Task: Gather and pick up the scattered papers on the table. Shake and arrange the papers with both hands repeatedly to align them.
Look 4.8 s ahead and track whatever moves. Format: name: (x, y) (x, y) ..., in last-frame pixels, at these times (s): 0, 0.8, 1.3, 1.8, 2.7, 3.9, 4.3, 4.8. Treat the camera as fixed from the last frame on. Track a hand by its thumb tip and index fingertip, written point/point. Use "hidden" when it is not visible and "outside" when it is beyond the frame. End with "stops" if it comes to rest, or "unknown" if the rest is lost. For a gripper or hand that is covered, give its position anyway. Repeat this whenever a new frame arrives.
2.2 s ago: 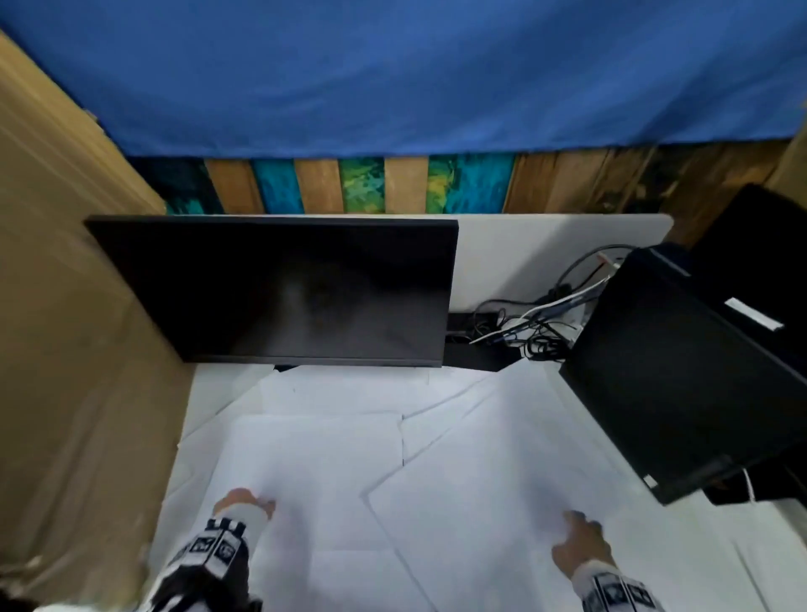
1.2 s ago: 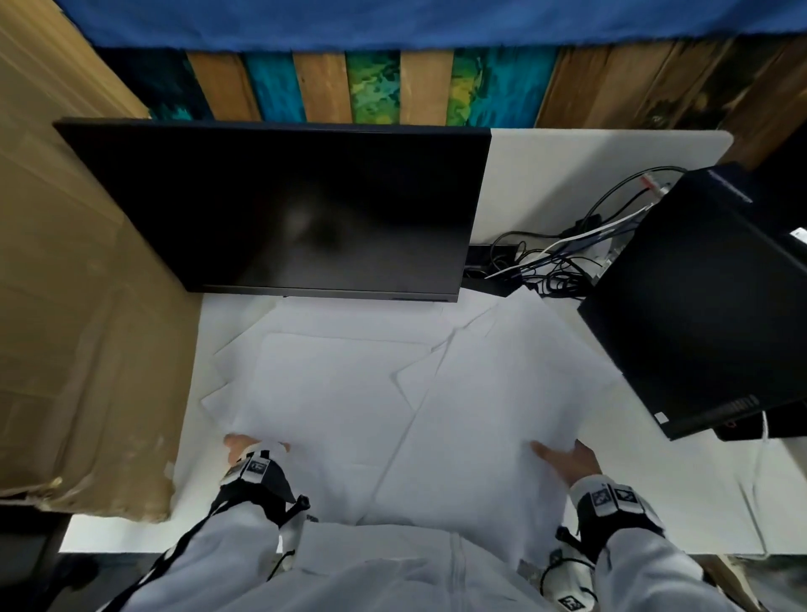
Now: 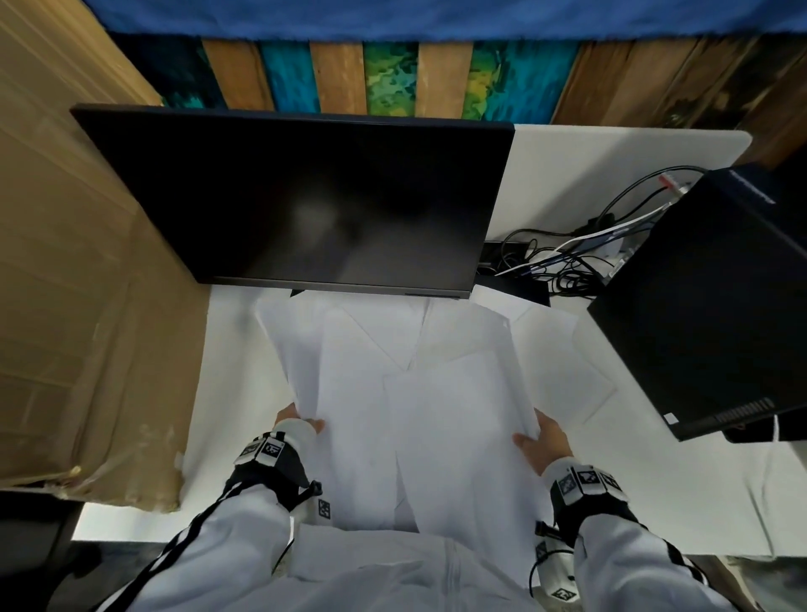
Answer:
stack of white papers: (422, 416) (425, 419) (407, 418) (409, 417) (409, 421) (427, 395) (418, 389) (399, 383)
left hand: (322, 424)/(301, 416) (328, 436)/(303, 417) (278, 431)/(273, 423) (329, 416)/(307, 416) (320, 482)/(298, 467) (354, 389)/(322, 375) (365, 395)/(324, 379) (336, 414)/(335, 396)
right hand: (519, 436)/(522, 416) (519, 435)/(552, 439) (519, 439)/(516, 439) (479, 432)/(503, 426) (498, 477)/(508, 441) (523, 425)/(575, 444) (497, 433)/(526, 440) (486, 453)/(474, 428)

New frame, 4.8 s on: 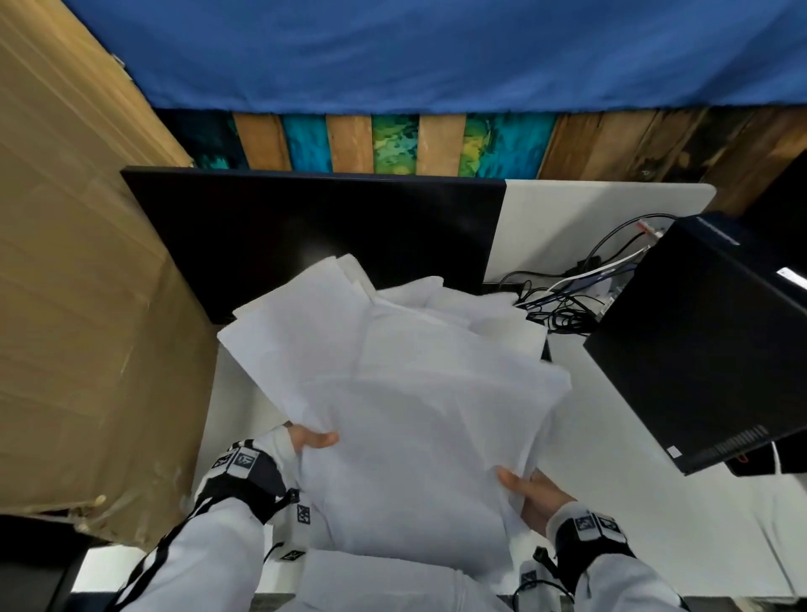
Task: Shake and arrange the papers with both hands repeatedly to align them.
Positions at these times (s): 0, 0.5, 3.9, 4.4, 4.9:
stack of white papers: (406, 416) (419, 421) (447, 401) (442, 403) (452, 383)
left hand: (347, 446)/(343, 431) (365, 419)/(347, 408) (375, 366)/(351, 378) (394, 357)/(368, 357) (395, 358)/(387, 334)
right hand: (495, 483)/(481, 462) (477, 453)/(476, 430) unknown

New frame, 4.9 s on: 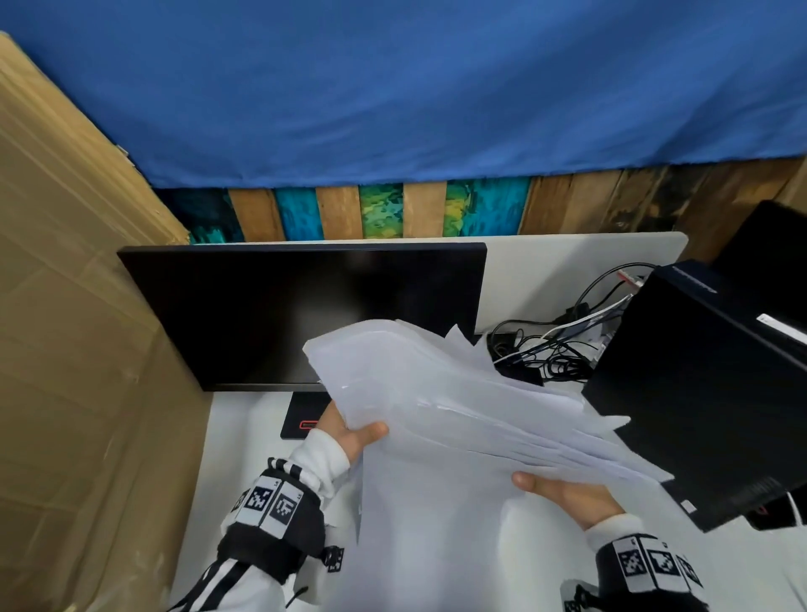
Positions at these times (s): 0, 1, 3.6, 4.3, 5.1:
stack of white papers: (448, 448) (454, 398) (466, 422) (480, 401) (473, 403)
left hand: (388, 424)/(379, 399) (407, 387)/(374, 386) (387, 404)/(382, 400) (449, 420)/(405, 406) (363, 324)/(386, 346)
right hand: (515, 479)/(533, 477) (521, 394)/(530, 362) (545, 429)/(536, 399) (526, 418)/(539, 392) (513, 418)/(523, 393)

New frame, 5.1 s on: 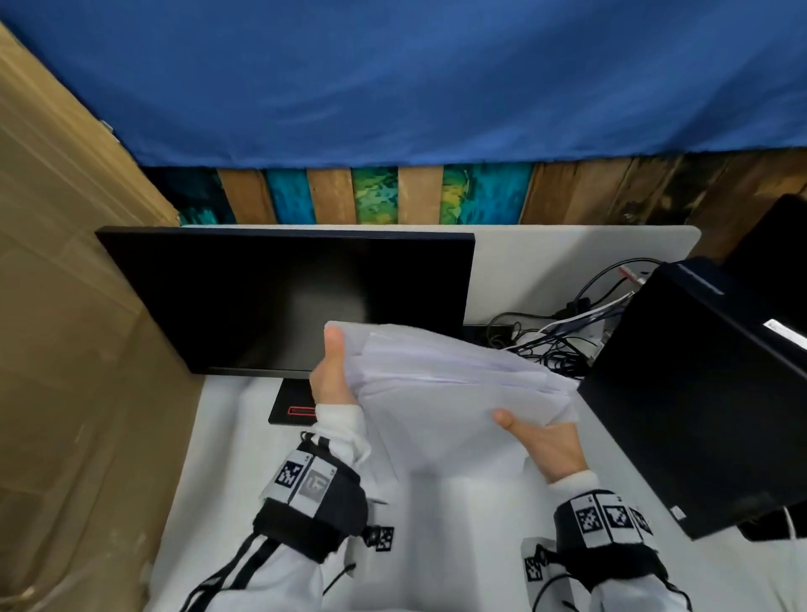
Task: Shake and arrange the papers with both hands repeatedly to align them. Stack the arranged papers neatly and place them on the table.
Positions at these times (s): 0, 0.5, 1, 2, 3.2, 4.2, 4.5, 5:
stack of white papers: (451, 401) (484, 386) (456, 397) (426, 412) (432, 428) (446, 435) (459, 397) (456, 420)
left hand: (337, 316)/(365, 338) (436, 352)/(425, 323) (383, 309)/(373, 304) (341, 429)/(325, 420) (367, 423)/(352, 389) (365, 412)/(365, 404) (366, 404)/(360, 388) (389, 385)/(375, 382)
right hand: (495, 417)/(507, 392) (537, 364)/(540, 377) (543, 388)/(563, 392) (508, 444)/(512, 447) (525, 387)/(536, 391) (534, 453)/(533, 429) (552, 430)/(548, 398) (513, 423)/(540, 393)

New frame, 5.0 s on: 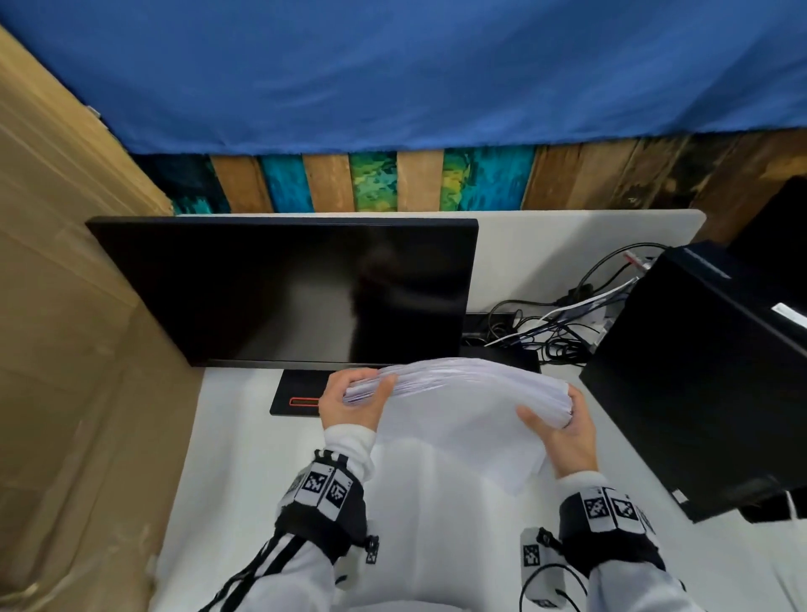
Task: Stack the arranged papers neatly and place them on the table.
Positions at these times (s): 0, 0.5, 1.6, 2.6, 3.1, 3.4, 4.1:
stack of white papers: (460, 410) (454, 413) (460, 364) (459, 412) (455, 411) (466, 417) (429, 415)
left hand: (393, 375)/(378, 373) (348, 365)/(360, 359) (420, 389)/(399, 341) (406, 359)/(386, 341) (402, 336)/(395, 314) (445, 382)/(427, 335) (342, 342)/(331, 346)
right hand: (518, 412)/(545, 382) (519, 431)/(527, 429) (506, 366)/(524, 333) (502, 406)/(507, 375) (495, 413)/(494, 381) (482, 374)/(485, 366) (543, 397)/(544, 389)

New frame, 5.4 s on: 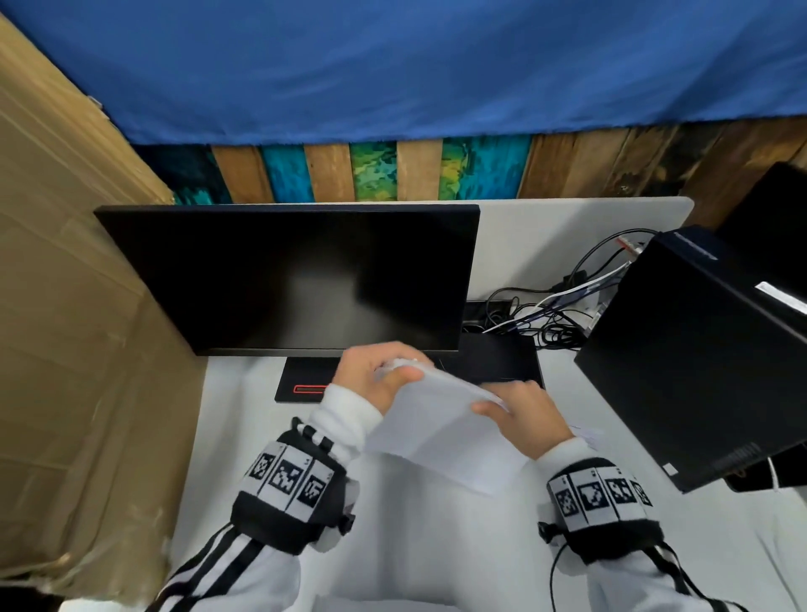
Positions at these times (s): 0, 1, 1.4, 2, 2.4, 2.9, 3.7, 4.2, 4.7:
stack of white papers: (448, 427) (452, 400) (455, 406) (449, 393) (439, 430) (450, 417) (445, 422) (436, 487) (442, 495)
left hand: (415, 372)/(428, 370) (401, 360)/(415, 352) (403, 378)/(410, 368) (338, 394)/(331, 384) (361, 430)/(362, 412) (425, 368)/(427, 351) (405, 419)/(384, 397) (378, 461)/(376, 461) (383, 474)/(381, 471)
right hand: (466, 402)/(477, 412) (508, 355)/(491, 353) (503, 375)/(496, 360) (536, 369)/(530, 367) (515, 435)/(511, 421) (473, 399)/(494, 417) (483, 417)/(482, 406) (482, 484)/(480, 477) (502, 497)/(505, 497)

